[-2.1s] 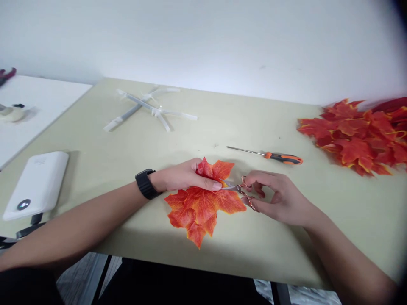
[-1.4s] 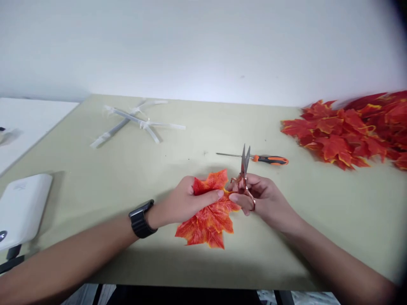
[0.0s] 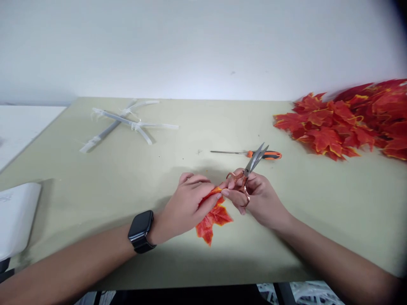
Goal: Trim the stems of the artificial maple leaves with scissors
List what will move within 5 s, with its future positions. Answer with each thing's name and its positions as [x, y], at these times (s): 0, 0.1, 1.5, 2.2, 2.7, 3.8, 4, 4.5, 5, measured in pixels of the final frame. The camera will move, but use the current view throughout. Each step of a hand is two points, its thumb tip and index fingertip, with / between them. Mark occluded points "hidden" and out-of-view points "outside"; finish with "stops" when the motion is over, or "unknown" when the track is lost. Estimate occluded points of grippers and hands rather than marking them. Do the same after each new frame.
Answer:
small bunch of orange-red maple leaves: [211, 212] [211, 214] [195, 209] [188, 215] [178, 223] [174, 231] stops
rose-gold scissors: [246, 174] [246, 174] [222, 182] [231, 178] [229, 182] [225, 192] [224, 195] stops
left hand: [219, 194]/[208, 205] [220, 194]/[209, 205] [206, 180]/[206, 189] [210, 187]/[203, 199] [208, 193]/[209, 199] [209, 206]/[207, 213] [208, 207]/[208, 212] [209, 208]/[208, 213] [209, 208]/[206, 215]
right hand: [222, 198]/[233, 191] [221, 197]/[231, 190] [233, 192]/[239, 191] [229, 190]/[240, 192] [230, 193]/[243, 194] [232, 201]/[238, 200] stops

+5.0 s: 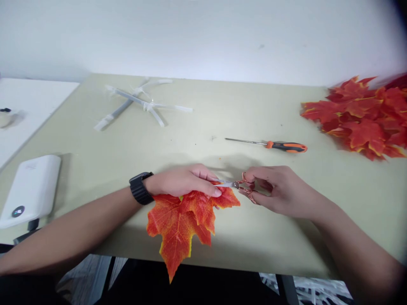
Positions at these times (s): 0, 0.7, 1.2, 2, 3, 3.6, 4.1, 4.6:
left hand: [224, 195]/[219, 202] [226, 194]/[228, 198] [226, 193]/[227, 198] [226, 194]/[225, 200] [226, 193]/[230, 198] [228, 194]/[228, 199] [226, 194]/[224, 201] [226, 195]/[225, 201]

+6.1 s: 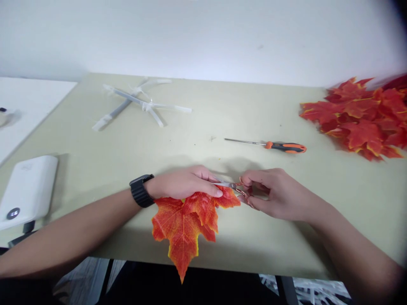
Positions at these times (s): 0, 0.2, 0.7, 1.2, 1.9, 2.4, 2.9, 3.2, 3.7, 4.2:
left hand: [226, 195]/[227, 201] [225, 196]/[230, 201] [227, 195]/[226, 202] [228, 195]/[227, 202] [227, 195]/[226, 202] [228, 194]/[231, 201] [229, 190]/[242, 193] [230, 189]/[244, 190] stops

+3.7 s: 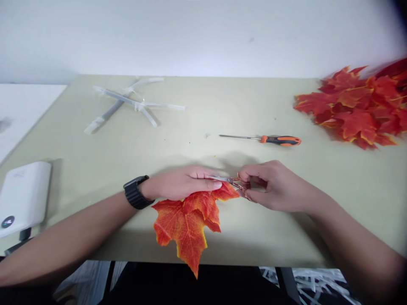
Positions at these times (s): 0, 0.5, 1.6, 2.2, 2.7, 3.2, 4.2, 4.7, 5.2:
small bunch of orange-red maple leaves: [193, 214] [193, 214] [206, 208] [214, 187] [210, 193] [208, 191] [205, 192] [203, 194] [202, 196]
rose-gold scissors: [231, 180] [231, 178] [248, 166] [272, 153] [267, 157] [261, 157] [258, 158] [262, 153] [242, 187]
left hand: [224, 184]/[238, 186] [225, 183]/[238, 187] [229, 190]/[218, 187] [222, 179]/[225, 158] [227, 175]/[224, 182] [226, 177]/[224, 179] [227, 178]/[219, 182] [224, 177]/[217, 181] unknown
right hand: [245, 192]/[251, 192] [247, 189]/[254, 189] [237, 187]/[250, 184] [246, 174]/[259, 173] [239, 180]/[251, 174] [238, 180]/[250, 175] [236, 177]/[250, 175] [243, 172]/[258, 172] [245, 204]/[254, 194]

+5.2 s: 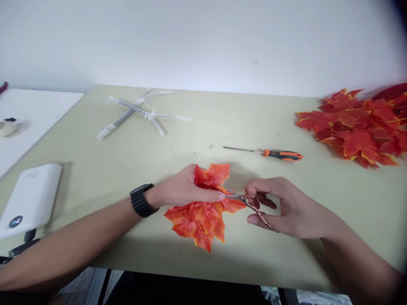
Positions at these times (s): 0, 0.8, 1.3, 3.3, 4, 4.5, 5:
right hand: [247, 218]/[257, 208] [248, 214]/[258, 206] [247, 213]/[258, 205] [255, 215]/[267, 209] stops

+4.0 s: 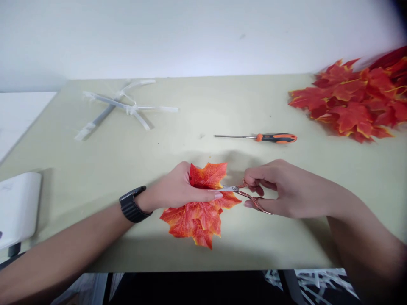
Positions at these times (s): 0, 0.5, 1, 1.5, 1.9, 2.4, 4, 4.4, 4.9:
left hand: [223, 196]/[204, 197] [223, 196]/[201, 196] [222, 194]/[205, 196] [220, 193]/[209, 195] [220, 192]/[209, 194] [219, 191]/[207, 194] [221, 189]/[214, 190] [220, 189]/[207, 191] [219, 187]/[209, 192]

